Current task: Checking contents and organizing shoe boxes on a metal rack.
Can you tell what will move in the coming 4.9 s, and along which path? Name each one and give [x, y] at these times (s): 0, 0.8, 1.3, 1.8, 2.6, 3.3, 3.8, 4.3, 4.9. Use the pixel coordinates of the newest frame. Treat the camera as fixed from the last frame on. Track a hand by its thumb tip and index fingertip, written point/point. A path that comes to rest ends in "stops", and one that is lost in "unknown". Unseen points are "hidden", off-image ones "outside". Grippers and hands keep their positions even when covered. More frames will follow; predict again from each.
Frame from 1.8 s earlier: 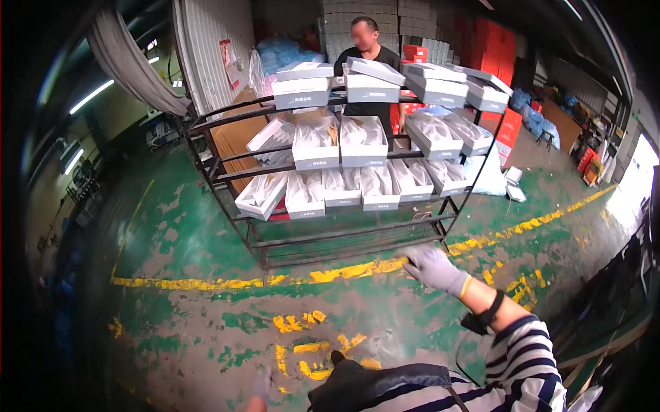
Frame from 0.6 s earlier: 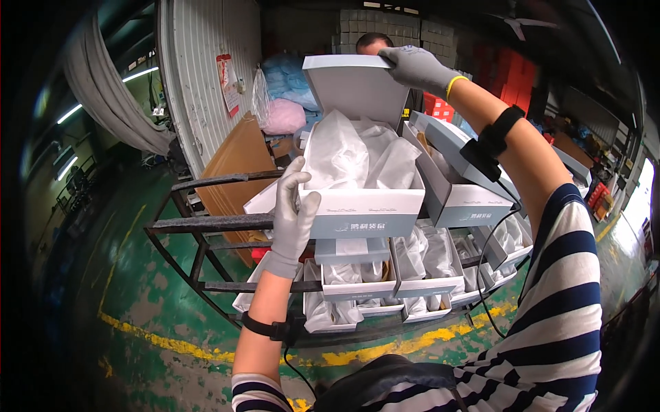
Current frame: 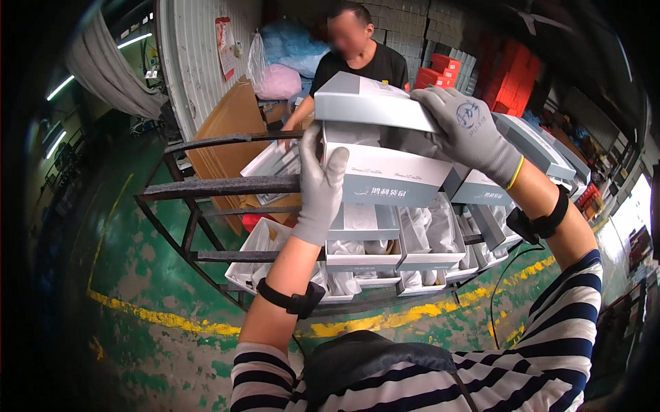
gray and white lidded shoe box: [377, 142] [384, 140] [384, 132] [392, 127] [376, 133] [368, 134] [372, 125] [379, 132] [347, 135]
left hand: [344, 150]/[315, 120] [344, 155]/[315, 107] [354, 156]/[330, 111] [361, 172]/[339, 116] [330, 165]/[319, 151] [311, 136]/[327, 113] [311, 133]/[332, 112] [314, 137]/[337, 113] [271, 146]/[294, 119]
right hand: [424, 126]/[417, 95] [416, 166]/[415, 124] [430, 145]/[427, 108] [430, 55]/[424, 41] [424, 40]/[421, 33] [407, 43]/[401, 36] [420, 47]/[411, 33] [407, 28]/[393, 16] [429, 29]/[422, 16]

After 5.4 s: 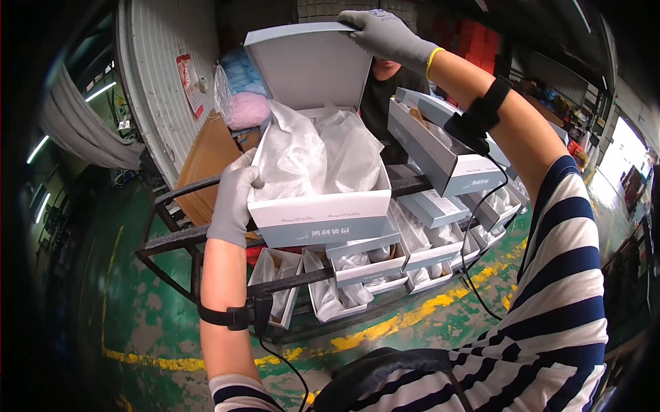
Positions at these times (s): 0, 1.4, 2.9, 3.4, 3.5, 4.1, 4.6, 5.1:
gray and white lidded shoe box: [319, 163] [332, 158] [338, 155] [336, 158] [340, 157] [343, 155] [345, 152] [352, 147]
left hand: [258, 182]/[273, 151] [273, 181]/[283, 148] [277, 173]/[285, 143] [278, 176]/[286, 143] [278, 175]/[283, 143] [283, 174]/[292, 141] [291, 163]/[292, 137] [298, 159]/[297, 135]
right hand: [348, 33]/[340, 22] [363, 53]/[351, 39] [371, 45]/[363, 37] [364, 45]/[354, 36] [360, 49]/[352, 41] [375, 50]/[366, 37] [397, 57]/[385, 41] [398, 43]/[392, 34]

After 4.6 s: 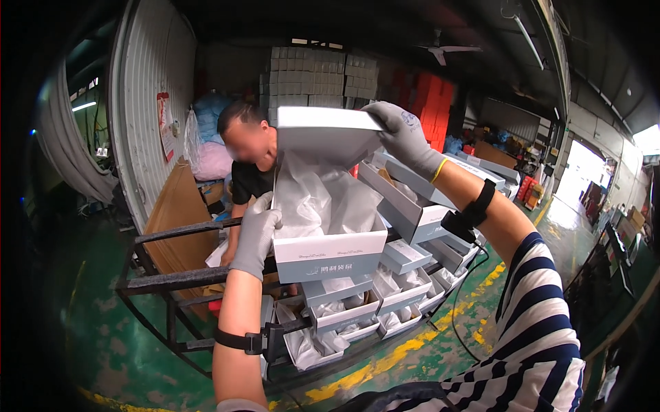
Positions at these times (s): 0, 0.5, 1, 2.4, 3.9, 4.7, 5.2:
left hand: [278, 217]/[276, 193] [285, 213]/[281, 191] [287, 213]/[287, 194] [273, 217]/[282, 199] [274, 198]/[277, 190] [297, 246]/[269, 221] [281, 203]/[281, 191]
right hand: [375, 126]/[367, 112] [376, 113]/[371, 104] [359, 93]/[350, 81] [376, 123]/[372, 109] [367, 224]/[366, 198] [367, 240]/[356, 200] [364, 241]/[358, 210]

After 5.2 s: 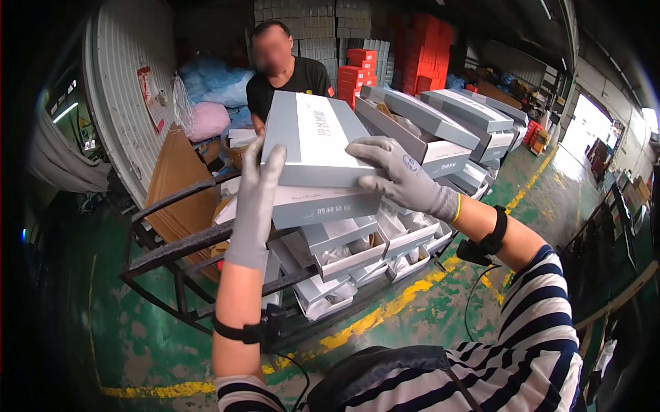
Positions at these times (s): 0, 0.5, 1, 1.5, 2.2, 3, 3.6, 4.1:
gray and white lidded shoe box: [320, 157] [320, 151] [345, 154] [336, 154] [338, 159] [325, 170] [294, 164] [296, 172]
left hand: [262, 151]/[265, 138] [279, 118]/[287, 131] [282, 121]/[288, 134] [277, 118]/[284, 112] [296, 103]/[295, 122] [289, 144]/[290, 160] [252, 143]/[255, 156] [255, 116]/[265, 126]
right hand: [360, 183]/[352, 149] [365, 156]/[356, 147] [375, 127]/[359, 135] [365, 128]/[354, 130] [360, 130]/[349, 139] [344, 122]/[327, 133] [326, 121]/[320, 113] [335, 126]/[331, 118]

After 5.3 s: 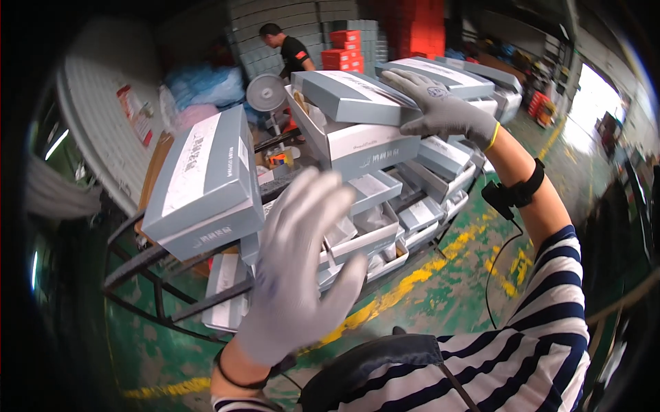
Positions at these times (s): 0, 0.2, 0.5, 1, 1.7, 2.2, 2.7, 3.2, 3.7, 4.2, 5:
gray and white lidded shoe box: [354, 118] [349, 120] [354, 116] [350, 126] [355, 119] [358, 118] [367, 116] [366, 123] [362, 122] [374, 118] [333, 120]
left hand: [334, 241]/[325, 184] [350, 156]/[301, 123] [342, 140]/[326, 131] [333, 150]/[315, 150] [345, 147]/[329, 144] [343, 148]/[327, 147] [349, 145]/[333, 142] [349, 146]/[333, 141] [356, 142]/[300, 123] [337, 144]/[323, 115] [350, 89]/[318, 90]
right hand: [404, 131]/[385, 73] [399, 136]/[367, 83] [406, 129]/[379, 93] [393, 131]/[379, 96] [347, 39]/[347, 36] [325, 24]/[324, 24] [358, 15]/[358, 14] [382, 79]/[365, 65] [388, 129]/[375, 97] [427, 107]/[415, 88] [373, 153]/[386, 108]

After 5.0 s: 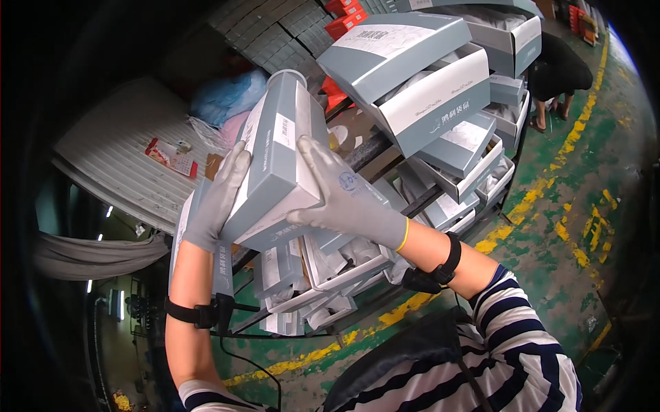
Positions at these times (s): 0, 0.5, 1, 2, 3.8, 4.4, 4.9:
gray and white lidded shoe box: [276, 165] [276, 164] [272, 176] [272, 185] [265, 187] [269, 188] [204, 263]
left hand: [246, 153]/[243, 145] [247, 137]/[242, 132] [267, 96]/[263, 100] [274, 87]/[270, 87] [269, 253]/[239, 195] [279, 194]/[256, 166] [273, 312]/[267, 305]
right hand: [294, 218]/[310, 140] [304, 136]/[302, 124] [295, 119]/[301, 106] [287, 95]/[290, 95] [301, 211]/[308, 145] [341, 217]/[334, 176] [296, 304]/[275, 294]

